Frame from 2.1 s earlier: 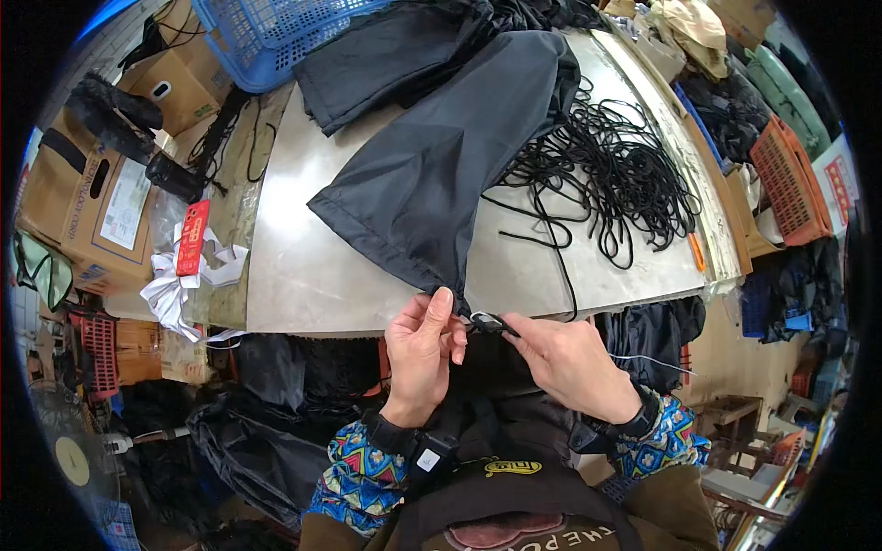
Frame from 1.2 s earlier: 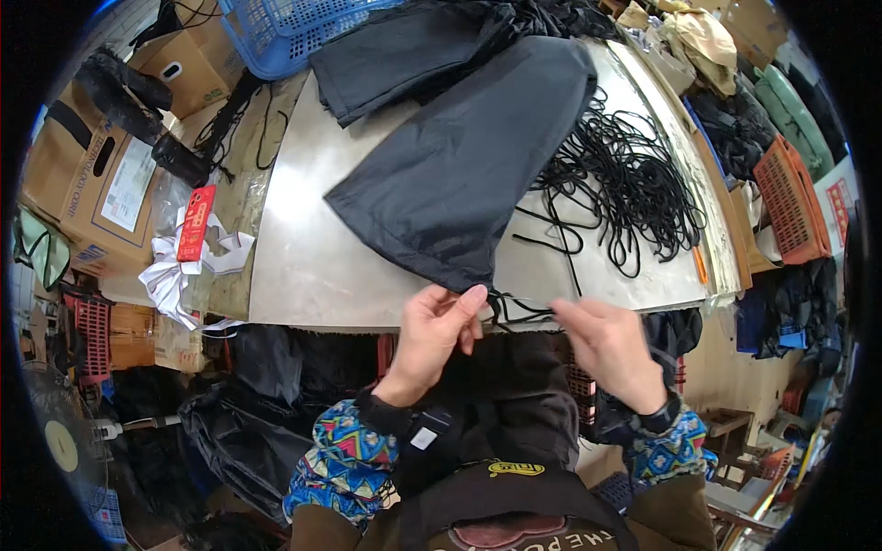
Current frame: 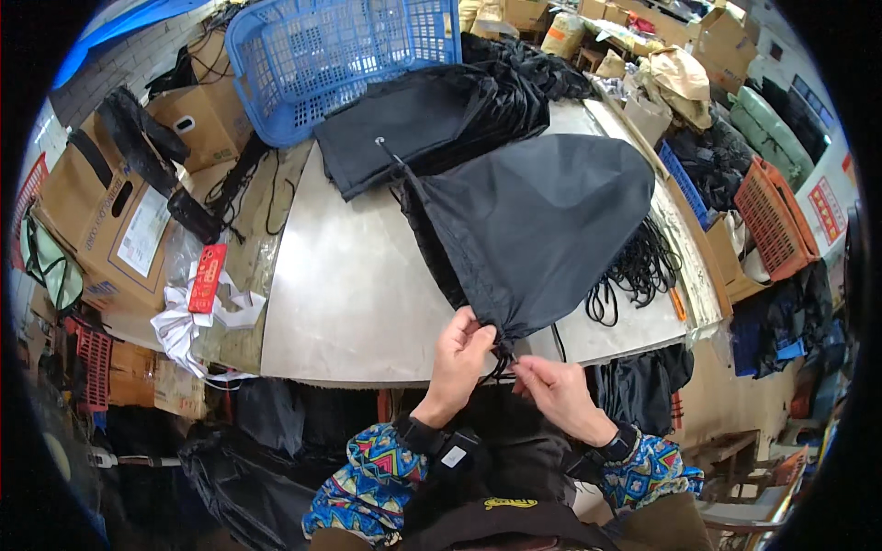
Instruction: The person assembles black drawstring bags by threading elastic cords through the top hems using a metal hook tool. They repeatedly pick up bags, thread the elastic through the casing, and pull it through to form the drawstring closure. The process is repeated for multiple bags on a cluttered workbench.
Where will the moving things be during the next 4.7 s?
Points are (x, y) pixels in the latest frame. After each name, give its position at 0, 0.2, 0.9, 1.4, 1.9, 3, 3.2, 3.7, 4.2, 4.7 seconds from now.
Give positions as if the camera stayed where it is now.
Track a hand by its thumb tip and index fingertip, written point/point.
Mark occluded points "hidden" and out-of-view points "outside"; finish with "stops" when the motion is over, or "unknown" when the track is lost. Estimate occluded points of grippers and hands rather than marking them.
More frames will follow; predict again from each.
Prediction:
black nylon drawstring bag: (531, 227) (538, 238) (571, 249) (372, 206) (441, 205) (457, 238) (478, 248) (529, 243) (580, 264) (489, 225)
metal wire hook tool: (462, 282) (449, 271) (846, 269) (766, 309) (664, 338) (688, 310) (753, 303) (723, 308) (688, 313) (728, 317)
black elastic cord: (502, 358) (497, 373) (727, 292) (540, 315) (564, 340) (605, 330) (608, 353) (508, 355) (588, 322) (591, 317)
left hand: (495, 325)/(500, 318) (496, 348)/(501, 337) (484, 354)/(474, 361) (293, 310)/(301, 298) (355, 311)/(370, 316) (532, 378)/(537, 370) (450, 385)/(444, 405) (450, 389)/(437, 405) (486, 335)/(472, 318) (427, 249)/(427, 230)
right hand: (520, 371)/(515, 368) (513, 377)/(512, 377) (847, 270)/(845, 250) (838, 329)/(844, 312) (659, 341)/(658, 324) (685, 319)/(674, 311) (760, 301)/(757, 289) (683, 328)/(682, 311) (688, 310)/(688, 300) (727, 318)/(724, 310)

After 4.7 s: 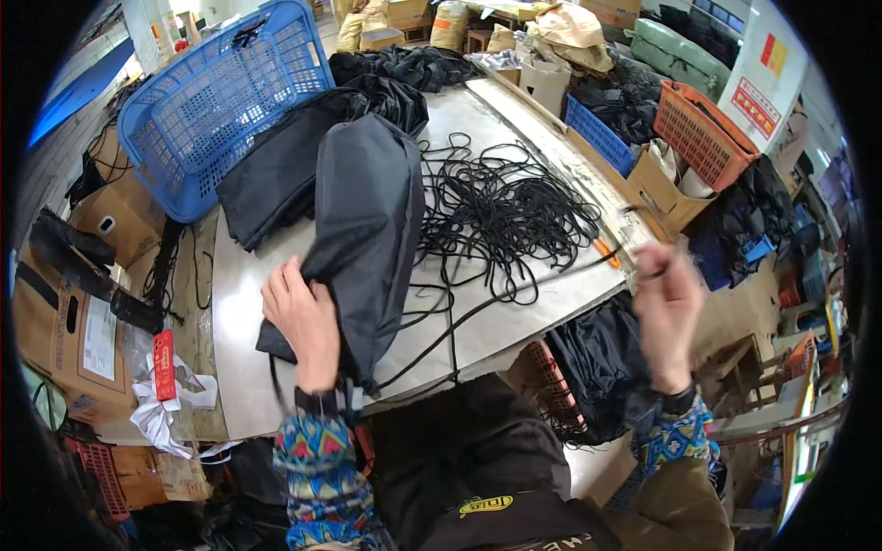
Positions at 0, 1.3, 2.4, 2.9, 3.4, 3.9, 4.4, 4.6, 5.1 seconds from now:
black nylon drawstring bag: (358, 248) (376, 289) (327, 297) (352, 290) (340, 258) (317, 228) (311, 242) (309, 235) (297, 252)
metal wire hook tool: (648, 255) (626, 250) (473, 350) (460, 386) (509, 299) (527, 296) (587, 275) (594, 279) hidden
black elastic cord: (489, 303) (541, 306) (470, 376) (577, 485) (568, 433) (444, 277) (465, 296) (476, 291) (506, 286)
left hand: (321, 286)/(315, 269) (262, 473)/(272, 491) (292, 392)/(294, 374) (342, 395)/(301, 355) (285, 361)/(283, 344) (201, 280)/(195, 272) (195, 294)/(192, 289) (189, 297)/(186, 292) (192, 324)/(195, 313)
right hand: (646, 257)/(641, 249) (632, 235)/(630, 232) (462, 352)/(456, 335) (435, 386)/(418, 362) (500, 293)/(479, 267) (492, 268)/(493, 269) (566, 275)/(562, 268) (581, 278)/(578, 268) (666, 255)/(664, 245)

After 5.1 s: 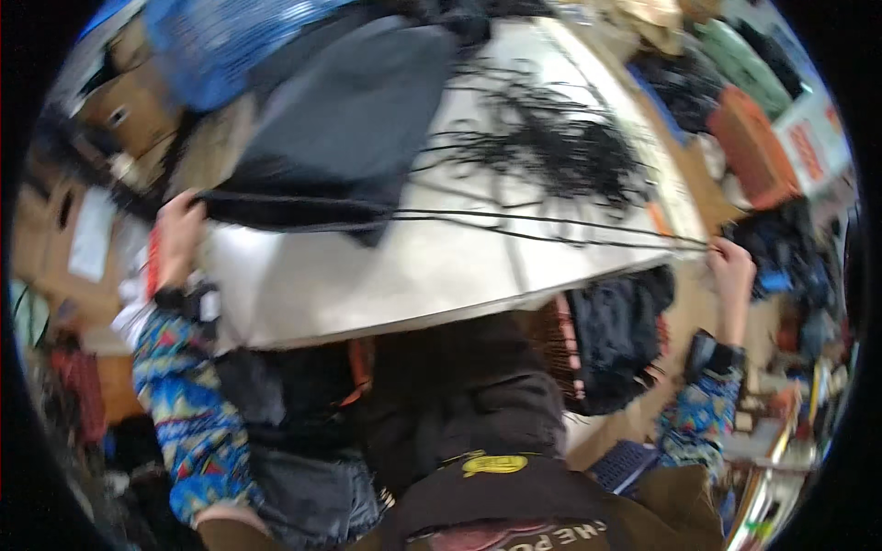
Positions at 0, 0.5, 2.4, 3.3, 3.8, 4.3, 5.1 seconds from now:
black nylon drawstring bag: (338, 138) (250, 190) (303, 243) (339, 250) (340, 235) (353, 244) (303, 251)
metal wire hook tool: hidden hidden (467, 258) (501, 245) (514, 275) (522, 263) (494, 260)
left hand: (198, 205)/(205, 194) (114, 215)/(115, 212) (375, 260)/(381, 211) (373, 240)/(360, 205) (326, 197)/(322, 185) (324, 209)/(319, 198) (399, 238)/(384, 195)
right hand: (716, 249)/(715, 239) (642, 297)/(637, 265) (418, 258)/(416, 237) (468, 219)/(477, 232) (491, 222)/(493, 239) (497, 220)/(499, 230) (468, 214)/(466, 222)

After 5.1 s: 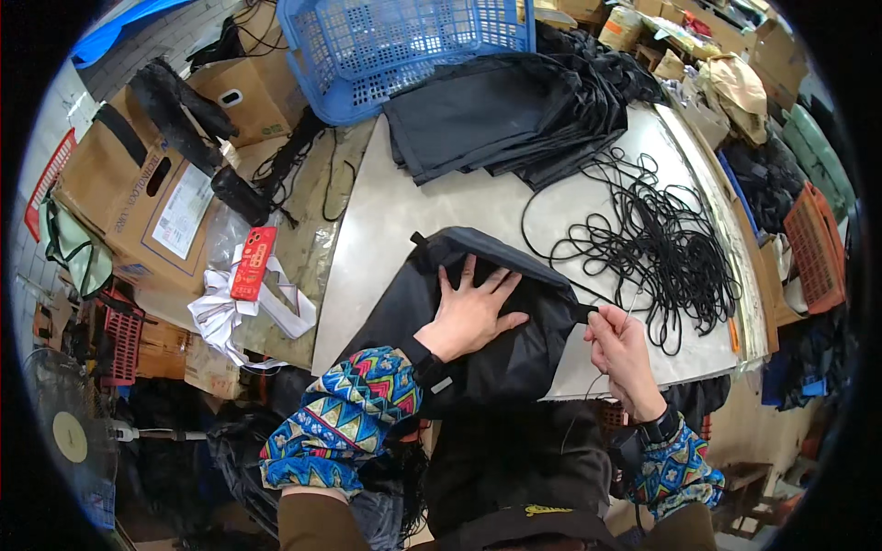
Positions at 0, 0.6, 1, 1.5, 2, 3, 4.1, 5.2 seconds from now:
black nylon drawstring bag: (462, 331) (340, 227) (305, 227) stops
black nylon drawstring bag: (496, 113) (496, 113) (496, 113) (496, 113) (496, 113) (496, 113) (496, 113) (561, 271)
metal wire hook tool: (606, 361) (600, 371) (623, 367) (633, 370) (620, 424) (620, 447) (623, 499) (655, 401)
black elastic cord: (586, 289) (586, 289) (586, 289) (603, 337) (583, 355) (582, 370) (568, 395) (653, 355)
left hand: (523, 319)/(516, 273) (285, 171)/(263, 151) (380, 253)/(365, 226) (576, 350)/(574, 339) (569, 390)/(577, 389) (566, 420)/(571, 413) (542, 322)/(540, 318) (560, 362)/(565, 341)
right hand: (594, 316)/(590, 322) (605, 323)/(586, 347) (636, 338)/(622, 334) (635, 361)/(626, 349) (594, 418)/(581, 417) (598, 435)/(593, 420) (601, 494)/(596, 488) (626, 380)/(621, 365)

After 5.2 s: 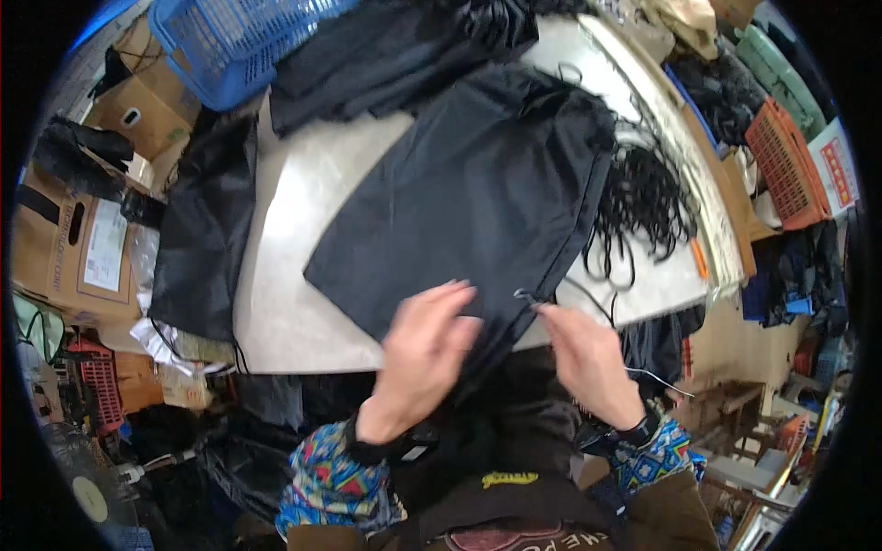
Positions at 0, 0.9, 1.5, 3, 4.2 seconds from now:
black nylon drawstring bag: (462, 207) (475, 245) (456, 235) (443, 219) (370, 232)
metal wire hook tool: (599, 351) (556, 408) (552, 406) (625, 389) (627, 367)
black elastic cord: (586, 296) (559, 329) (557, 333) (562, 312) (515, 353)
left hand: (465, 321)/(466, 294) (459, 369)/(469, 380) (502, 373)/(506, 369) (481, 347)/(483, 354) (383, 305)/(403, 332)
right hand: (556, 330)/(548, 311) (509, 379)/(511, 380) (515, 378)/(520, 380) (543, 377)/(534, 357) (594, 395)/(588, 378)

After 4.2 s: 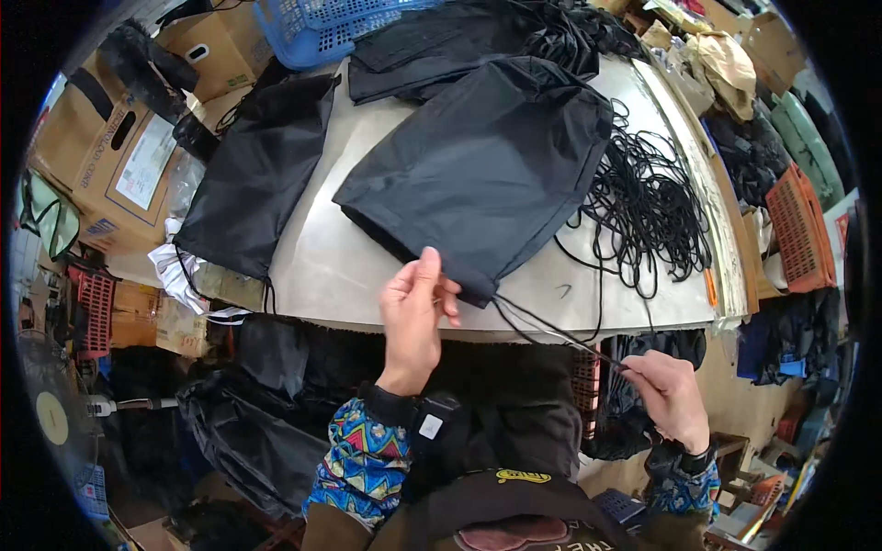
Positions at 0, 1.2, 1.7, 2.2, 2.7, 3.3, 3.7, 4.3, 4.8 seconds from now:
black nylon drawstring bag: (482, 172) (626, 213) (529, 193) (533, 203) (539, 194) (538, 190) (538, 190) (536, 191) (536, 198)
metal wire hook tool: (648, 351) (730, 306) (651, 346) (585, 370) (615, 389) (618, 407) (617, 400) (618, 394) (532, 313)
black elastic cord: (551, 328) (760, 318) (584, 321) (575, 334) (585, 336) (563, 342) (557, 339) (592, 335) (393, 242)
left hand: (449, 258)/(460, 287) (502, 308)/(510, 304) (425, 289)/(438, 273) (548, 342)/(543, 337) (540, 312)/(540, 318) (542, 314)/(539, 319) (533, 308)/(532, 314) (536, 318)/(534, 324) (541, 305)/(540, 323)
right hand: (616, 375)/(613, 359) (774, 306)/(750, 273) (702, 339)/(689, 334) (559, 344)/(557, 343) (582, 366)/(579, 348) (562, 370)/(568, 352) (558, 367)/(563, 348) (554, 360)/(555, 333) (591, 358)/(589, 342)

